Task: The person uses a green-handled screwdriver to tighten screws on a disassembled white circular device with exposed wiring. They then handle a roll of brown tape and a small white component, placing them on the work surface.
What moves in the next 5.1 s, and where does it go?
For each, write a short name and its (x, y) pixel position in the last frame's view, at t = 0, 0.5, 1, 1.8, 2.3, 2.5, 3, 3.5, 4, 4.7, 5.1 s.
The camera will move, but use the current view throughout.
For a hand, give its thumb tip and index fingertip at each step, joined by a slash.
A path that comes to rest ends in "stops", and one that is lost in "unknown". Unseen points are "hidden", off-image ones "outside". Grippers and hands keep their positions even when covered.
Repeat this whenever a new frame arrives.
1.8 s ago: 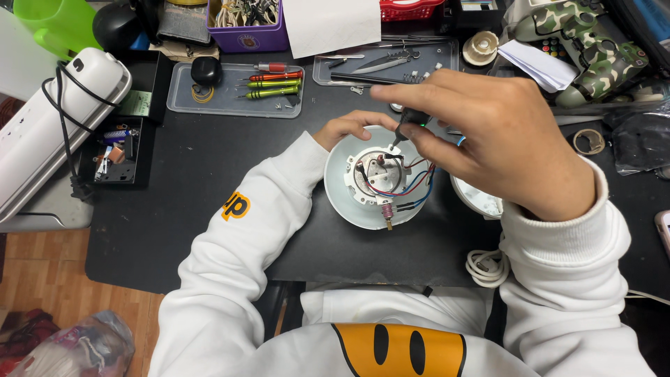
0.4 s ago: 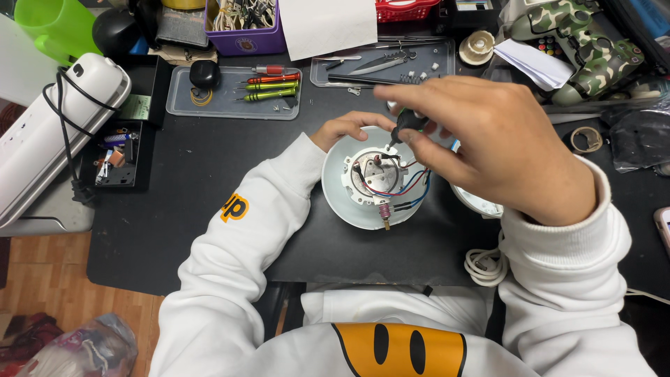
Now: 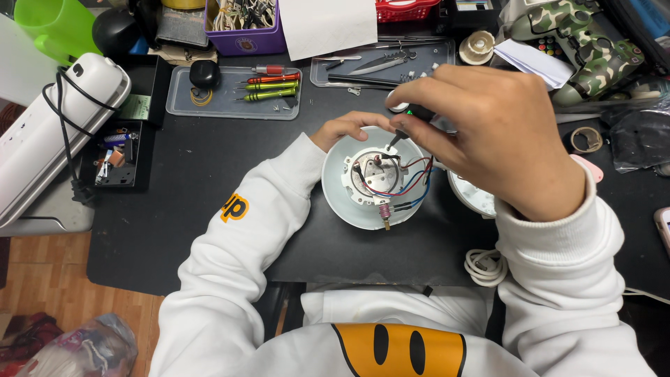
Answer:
right hand: (394, 112)/(406, 103) (400, 124)/(391, 92) (384, 125)/(418, 112) (395, 105)/(391, 79) (411, 117)/(382, 82) (392, 120)/(389, 84) (417, 116)/(382, 71) (427, 120)/(388, 69) (399, 123)/(411, 100) (416, 131)/(378, 91) (406, 126)/(382, 92)

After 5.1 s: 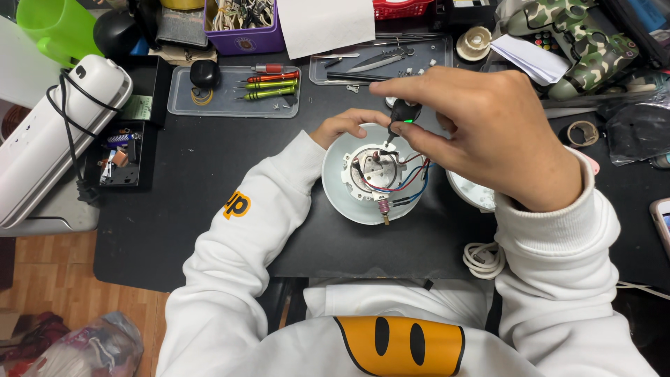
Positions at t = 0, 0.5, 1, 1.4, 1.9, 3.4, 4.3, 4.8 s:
right hand: (403, 122)/(379, 89) (396, 116)/(377, 81) (415, 121)/(377, 83) (392, 127)/(386, 100) (397, 109)/(404, 90) (389, 117)/(412, 103) (387, 116)/(383, 100) (424, 121)/(375, 101)

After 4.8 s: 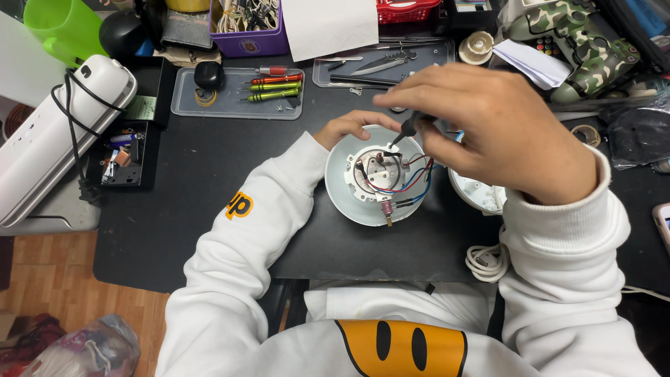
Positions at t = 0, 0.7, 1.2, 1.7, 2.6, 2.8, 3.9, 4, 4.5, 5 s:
black and green screwdriver: (410, 124) (414, 122) (418, 113) (430, 106) (416, 130) (416, 120) (407, 120) (406, 125) (408, 124) (399, 117)
right hand: (429, 122)/(380, 102) (394, 128)/(396, 110) (391, 127)/(413, 95) (391, 132)/(425, 94) (405, 143)/(398, 118) (398, 137)/(405, 108) (423, 125)/(384, 81) (416, 133)/(384, 93) (390, 135)/(390, 105) (410, 126)/(377, 85)

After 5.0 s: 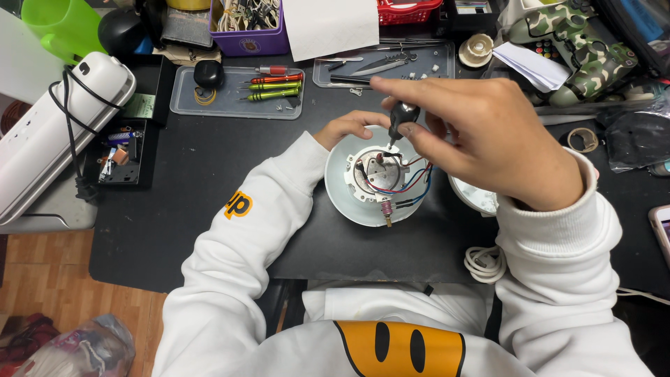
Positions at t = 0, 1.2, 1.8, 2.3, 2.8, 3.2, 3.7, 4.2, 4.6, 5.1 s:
black and green screwdriver: (401, 117) (405, 115) (415, 109) (409, 114) (411, 109) (413, 117) (413, 98) (411, 117) (438, 62) (424, 104)
right hand: (412, 126)/(380, 85) (393, 128)/(398, 105) (396, 118)/(409, 91) (418, 121)/(393, 81) (404, 117)/(406, 96) (384, 128)/(425, 103) (395, 111)/(409, 84) (393, 143)/(412, 103) (420, 68)/(440, 42) (436, 107)/(441, 92)

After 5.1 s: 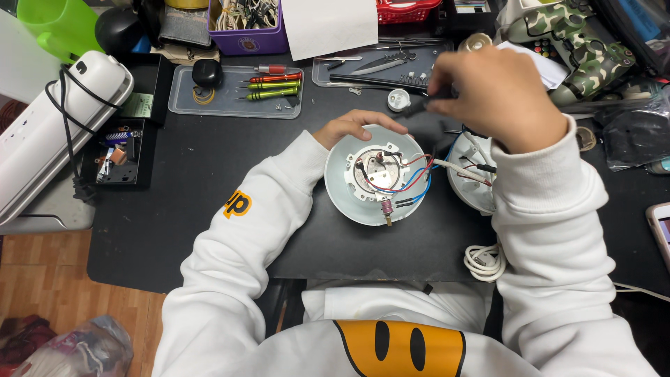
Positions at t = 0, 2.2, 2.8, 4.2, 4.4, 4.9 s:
black and green screwdriver: (424, 104) (418, 153) hidden hidden hidden hidden
tape roll with brown core: (584, 139) (584, 139) (583, 136) (441, 109) (443, 124) (453, 133)
white round device base cover: (477, 171) (503, 169) (450, 167) stops
coiled white power cord: (485, 261) (485, 261) (487, 243) stops
left hand: (367, 139)/(403, 131) (454, 220)/(476, 202) (421, 204)/(416, 218) (461, 140)/(439, 63) (467, 151)/(445, 75) (475, 162)/(449, 86)
right hand: (436, 106)/(440, 91) (655, 66)/(669, 28) (563, 150)/(573, 135) (497, 175)/(490, 139) (470, 176)/(485, 163) (454, 163)/(463, 156)

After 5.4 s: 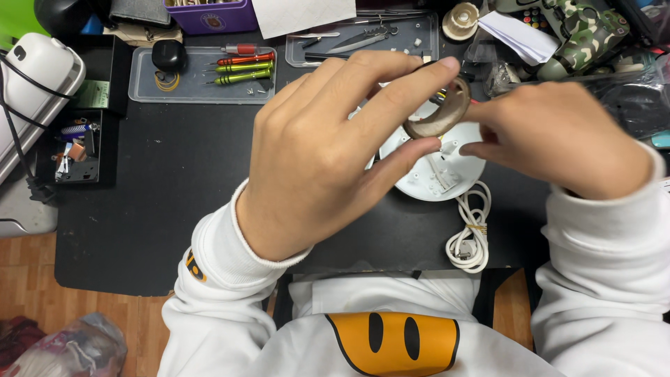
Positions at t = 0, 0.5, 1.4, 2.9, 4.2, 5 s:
left hand: (449, 127)/(445, 63) (493, 179)/(473, 120) (459, 131)/(472, 71) (489, 175)/(446, 98) (490, 202)/(421, 145) (487, 194)/(448, 120)
right hand: (473, 154)/(479, 133) (502, 152)/(486, 89) (505, 122)/(520, 74) (494, 137)/(508, 126) (497, 163)/(503, 147) (522, 137)/(517, 144)

